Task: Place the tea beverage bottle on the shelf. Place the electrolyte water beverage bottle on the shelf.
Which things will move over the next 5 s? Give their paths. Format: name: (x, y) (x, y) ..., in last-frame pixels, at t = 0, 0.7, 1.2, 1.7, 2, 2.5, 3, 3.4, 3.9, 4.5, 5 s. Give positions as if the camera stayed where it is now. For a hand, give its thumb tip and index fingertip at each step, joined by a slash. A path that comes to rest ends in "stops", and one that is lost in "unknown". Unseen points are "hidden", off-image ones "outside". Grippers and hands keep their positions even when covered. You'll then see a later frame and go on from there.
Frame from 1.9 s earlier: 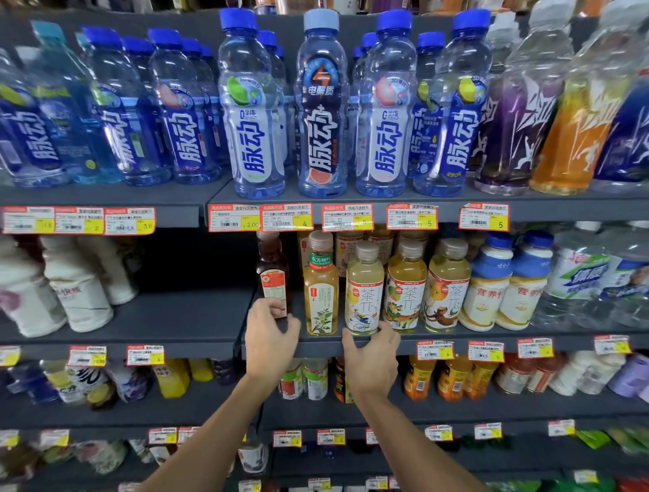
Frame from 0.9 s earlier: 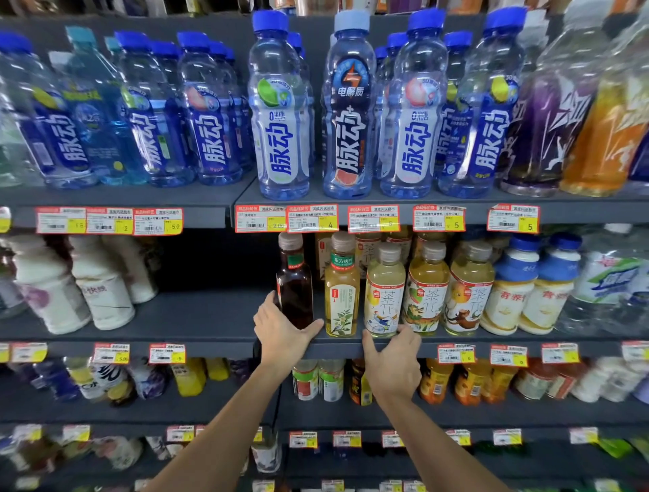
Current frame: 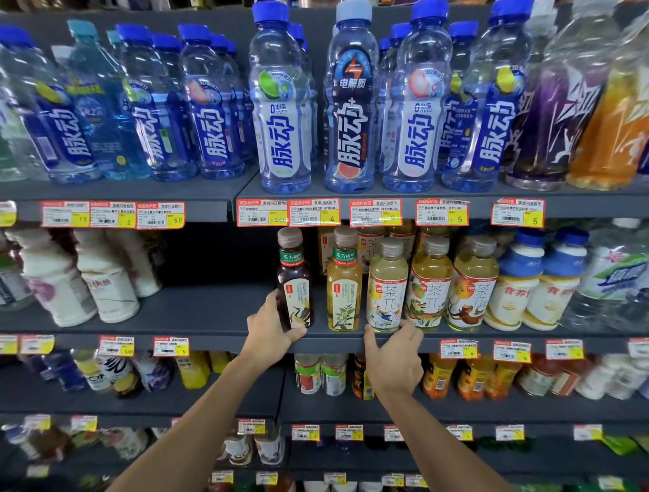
left hand: (305, 329)/(282, 294) (297, 332)/(282, 301) (295, 331)/(284, 301) (301, 329)/(284, 299) (302, 328)/(284, 300) (300, 329)/(285, 301) (289, 376)/(283, 374) (310, 405)/(297, 393) (319, 387)/(299, 368) (320, 397)/(299, 367) (317, 402)/(300, 378)
right hand: (372, 326)/(401, 327) (371, 326)/(401, 326) (370, 325)/(401, 326) (339, 325)/(370, 320) (330, 322)/(356, 326) (329, 324)/(357, 323) (338, 380)/(344, 385) (335, 402)/(350, 387) (324, 392)/(339, 380) (323, 397)/(342, 380) (325, 403)/(344, 383)

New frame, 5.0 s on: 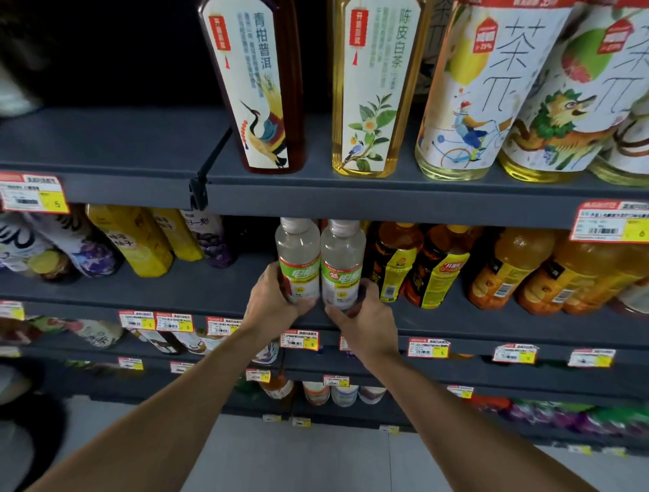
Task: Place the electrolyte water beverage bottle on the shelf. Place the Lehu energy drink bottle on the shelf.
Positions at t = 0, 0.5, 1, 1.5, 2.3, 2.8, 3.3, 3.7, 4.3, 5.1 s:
Lehu energy drink bottle with yellow cap: (396, 262) (396, 262) (396, 262) (396, 262) (396, 262) (396, 262) (410, 264) (408, 265) (407, 279) (399, 280)
Lehu energy drink bottle with yellow cap: (439, 266) (439, 266) (439, 266) (439, 266) (439, 266) (439, 266) (456, 269) (473, 276) (459, 280) (451, 280)
left hand: (316, 303)/(293, 270) (308, 324)/(299, 282) (302, 330)/(294, 287) (303, 326)/(296, 286) (321, 328)/(276, 305) (415, 311)/(373, 278) (421, 324)/(397, 287) (417, 299)/(389, 273) (417, 325)/(383, 290) (401, 330)/(374, 295)
right hand: (328, 304)/(357, 281) (334, 323)/(348, 289) (338, 326)/(349, 298) (337, 323)/(349, 293) (357, 329)/(371, 296) (426, 301)/(454, 294) (428, 294)/(446, 281) (449, 305)/(458, 293) (445, 315)/(449, 295) (430, 324)/(446, 294)

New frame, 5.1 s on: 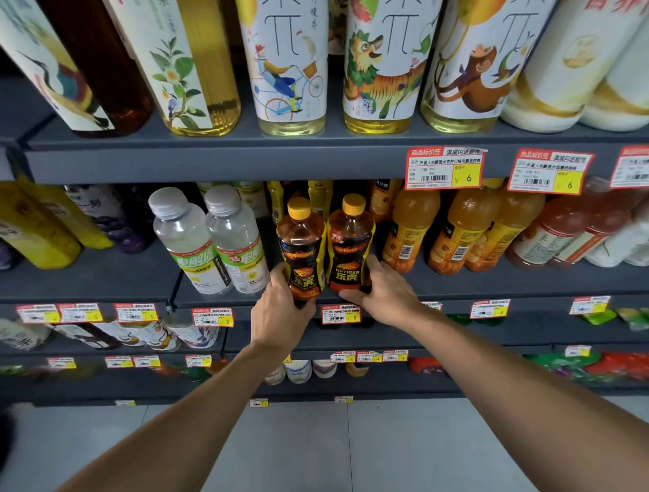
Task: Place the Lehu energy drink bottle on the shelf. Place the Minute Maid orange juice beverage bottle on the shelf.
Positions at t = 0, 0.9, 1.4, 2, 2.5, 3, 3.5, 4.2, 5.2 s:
Minute Maid orange juice bottle: (461, 231) (461, 231) (461, 231) (461, 231) (460, 227) (455, 231) (455, 232) (456, 227) (464, 256)
left hand: (311, 298)/(285, 267) (306, 295)/(284, 264) (305, 296)/(281, 274) (428, 289)/(402, 259) (420, 255)/(389, 234) (414, 264)/(398, 243) (419, 268)/(392, 246) (416, 265)/(390, 243) (420, 287)/(394, 264)
right hand: (339, 290)/(358, 260) (343, 296)/(357, 267) (344, 295)/(358, 272) (438, 268)/(458, 264) (442, 248)/(468, 245) (442, 254)/(463, 247) (439, 273)/(452, 247) (431, 276)/(443, 264) (441, 301)/(448, 276)

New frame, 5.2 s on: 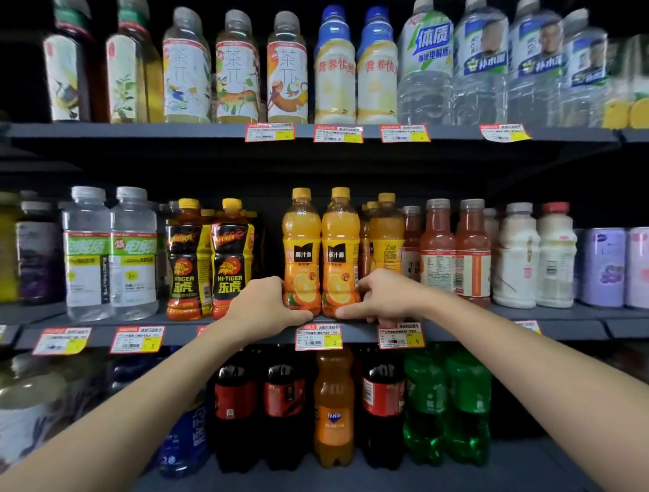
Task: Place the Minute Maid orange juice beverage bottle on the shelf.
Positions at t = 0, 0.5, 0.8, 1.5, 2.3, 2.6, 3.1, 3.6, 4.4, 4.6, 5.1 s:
left hand: (316, 312)/(290, 291) (309, 313)/(287, 284) (306, 314)/(284, 282) (307, 314)/(283, 288) (360, 279)/(333, 296) (359, 283)/(334, 295) (359, 285)/(331, 295) (359, 285)/(330, 293) (362, 297)/(328, 309) (362, 297)/(328, 308) (356, 299)/(326, 310)
right hand: (333, 312)/(348, 304) (331, 319)/(339, 300) (333, 317)/(339, 298) (332, 317)/(342, 298) (371, 282)/(390, 280) (388, 286)/(391, 280) (378, 285)/(398, 277) (363, 289)/(402, 277) (385, 300)/(392, 281) (386, 300)/(394, 280) (387, 302)/(388, 285)

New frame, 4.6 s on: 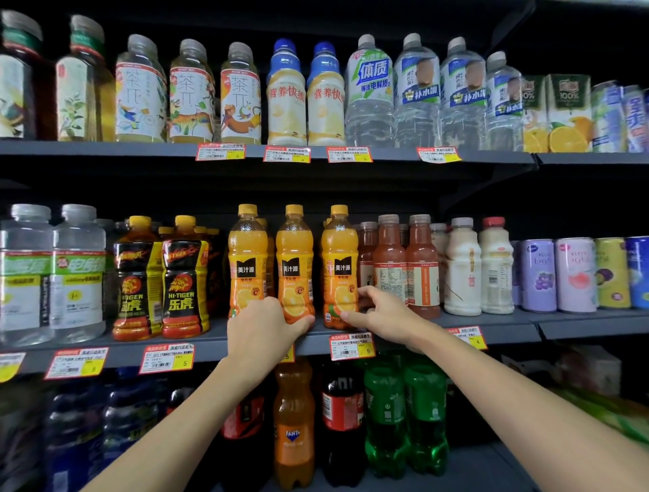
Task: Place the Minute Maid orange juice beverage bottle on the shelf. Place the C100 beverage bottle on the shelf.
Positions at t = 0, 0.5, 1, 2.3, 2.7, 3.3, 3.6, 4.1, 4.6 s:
pink C100 bottle: (422, 266) (422, 266) (422, 266) (429, 265) (437, 266) stops
left hand: (315, 310)/(281, 322) (309, 311)/(280, 324) (372, 313)/(366, 305) (413, 295)/(384, 284) (419, 298)/(390, 284) (438, 308)/(386, 277) (426, 304)/(392, 278) (425, 307)/(387, 274) (422, 310)/(399, 283)
right hand: (339, 312)/(349, 292) (340, 313)/(342, 297) (393, 289)/(390, 290) (417, 297)/(443, 295) (431, 304)/(452, 293) (439, 305)/(448, 294) (439, 304)/(448, 293) (441, 303)/(444, 294) (437, 315)/(430, 294)

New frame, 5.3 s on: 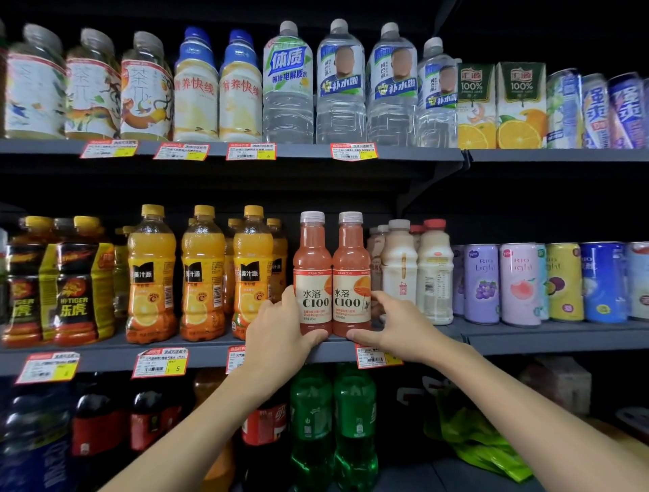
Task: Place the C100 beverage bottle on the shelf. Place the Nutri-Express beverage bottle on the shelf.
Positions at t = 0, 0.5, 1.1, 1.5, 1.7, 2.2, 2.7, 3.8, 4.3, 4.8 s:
left hand: (329, 324)/(299, 289) (324, 329)/(296, 294) (324, 330)/(297, 294) (323, 330)/(296, 297) (323, 313)/(298, 286) (419, 314)/(404, 268) (424, 319)/(397, 280) (410, 315)/(388, 290) (416, 318)/(401, 293) (427, 308)/(399, 295)
right hand: (346, 335)/(356, 297) (347, 331)/(357, 287) (347, 334)/(356, 287) (347, 333)/(359, 288) (348, 334)/(359, 291) (431, 293)/(447, 278) (428, 294)/(450, 288) (433, 295)/(459, 299) (440, 307)/(461, 291) (437, 311)/(468, 295)

